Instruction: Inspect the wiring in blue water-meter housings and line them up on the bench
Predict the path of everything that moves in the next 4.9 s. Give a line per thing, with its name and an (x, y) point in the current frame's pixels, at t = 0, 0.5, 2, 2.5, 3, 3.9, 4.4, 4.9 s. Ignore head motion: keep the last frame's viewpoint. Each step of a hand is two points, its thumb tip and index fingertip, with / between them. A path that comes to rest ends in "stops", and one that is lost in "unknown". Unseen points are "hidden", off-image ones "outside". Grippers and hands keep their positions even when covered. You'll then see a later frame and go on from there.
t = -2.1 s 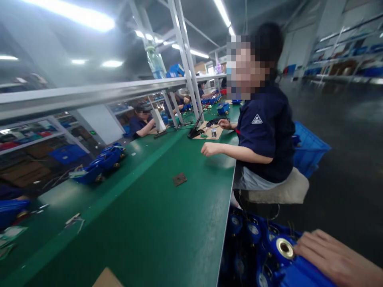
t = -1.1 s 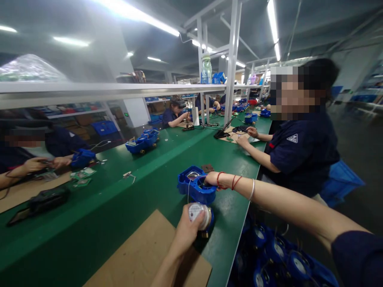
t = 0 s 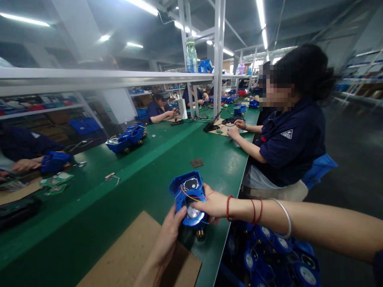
blue water-meter housing with wires: (190, 199) (198, 189) (207, 184) (203, 193) (202, 190) (198, 189) (196, 188) (195, 194)
left hand: (185, 203)/(187, 195) (181, 197)/(186, 190) (201, 190)/(203, 188) (199, 192)/(198, 188) (198, 193)/(191, 196) (201, 193)/(193, 187) (189, 189)/(189, 184) (177, 189)/(181, 184)
right hand: (192, 205)/(198, 191) (206, 186)/(202, 190) (212, 185)/(213, 181) (211, 191)/(211, 190) (211, 186)/(204, 192) (203, 185)/(208, 190) (199, 191)/(208, 181) (199, 193)/(205, 181)

